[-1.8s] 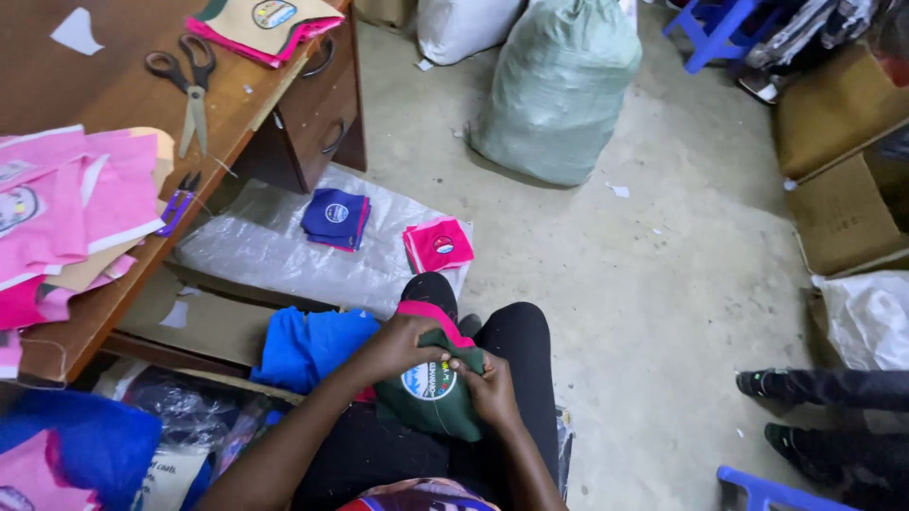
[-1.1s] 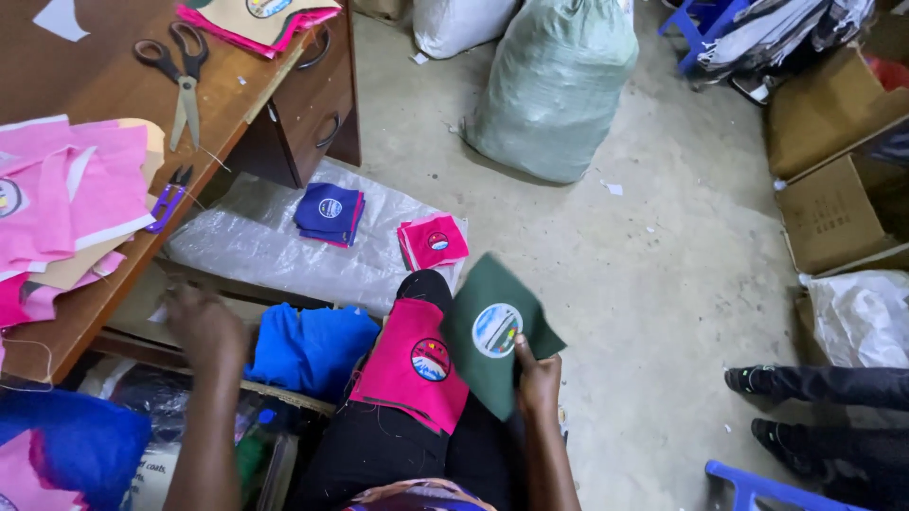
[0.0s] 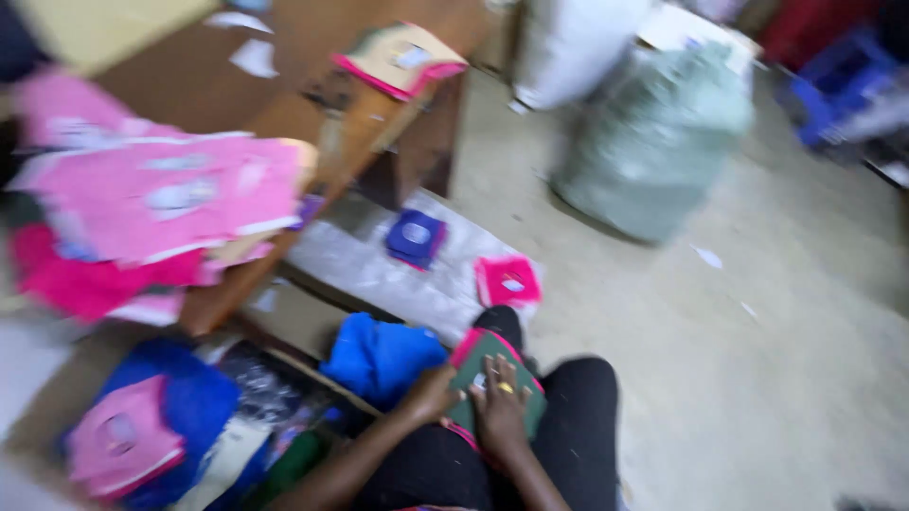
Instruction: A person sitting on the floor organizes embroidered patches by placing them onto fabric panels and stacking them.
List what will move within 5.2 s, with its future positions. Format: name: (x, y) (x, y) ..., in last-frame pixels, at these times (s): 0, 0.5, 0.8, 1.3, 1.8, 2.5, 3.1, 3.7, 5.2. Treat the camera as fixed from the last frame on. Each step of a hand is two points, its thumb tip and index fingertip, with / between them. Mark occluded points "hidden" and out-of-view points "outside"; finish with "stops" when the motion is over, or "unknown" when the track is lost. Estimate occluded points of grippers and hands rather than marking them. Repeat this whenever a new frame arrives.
dark green fabric panel with round logo: (497, 383) (486, 390) (486, 389) (487, 377) (488, 362) (488, 362) (488, 362) hidden hidden
light pink fabric panel with round logo: (187, 199) (225, 188) (220, 191) (527, 400) (504, 407) (497, 363) (519, 444) (492, 400) hidden
light pink fabric panel with round logo: hidden hidden hidden (237, 202) (237, 202) (237, 202) (237, 202) (237, 202) (525, 408)
left hand: (458, 398)/(458, 387) (188, 178)/(182, 155) (189, 179)/(197, 183) (506, 439)/(511, 427) (488, 390)/(505, 396) (479, 370)/(499, 353) (493, 397)/(507, 388) (470, 368)/(469, 359) (516, 372)/(515, 359)
right hand: (470, 390)/(488, 359) (476, 392)/(493, 363) (481, 388)/(488, 367) (518, 379)/(487, 351) (484, 421)/(509, 360) (540, 423)/(519, 394) (541, 421)/(537, 407) (539, 387)/(545, 362) (526, 410)/(529, 394)

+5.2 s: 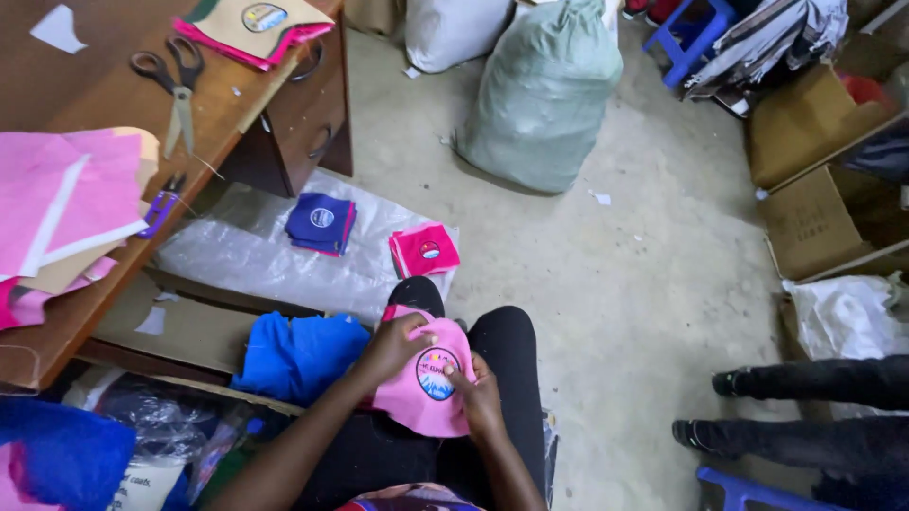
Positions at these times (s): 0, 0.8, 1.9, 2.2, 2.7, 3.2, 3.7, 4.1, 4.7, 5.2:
light pink fabric panel with round logo: (433, 375) (424, 370) (408, 373) (407, 378) hidden hidden hidden (411, 354) (411, 354) hidden
light pink logo panel with white edge: (28, 199) (28, 199) outside outside (433, 347) (428, 373) (423, 353) (427, 450) (371, 423) (367, 404)
light pink fabric panel with round logo: hidden hidden hidden hidden hidden hidden (471, 354) (466, 366) (467, 373) (432, 371)
left hand: (431, 339)/(429, 326) (405, 346)/(401, 327) (10, 234)/(18, 240) outside/(7, 223) (391, 309)/(411, 305) (393, 344)/(404, 335) (411, 375)/(425, 359) (381, 432)/(400, 420) (420, 401)/(443, 371) (385, 353)/(384, 359)
right hand: (448, 372)/(449, 356) (452, 389)/(470, 348) (416, 374)/(424, 345) (420, 370)/(428, 346) (475, 347)/(431, 337) (456, 366)/(460, 329) (498, 358)/(475, 334) (474, 359)/(477, 337) (465, 374)/(507, 307) (438, 378)/(466, 346)

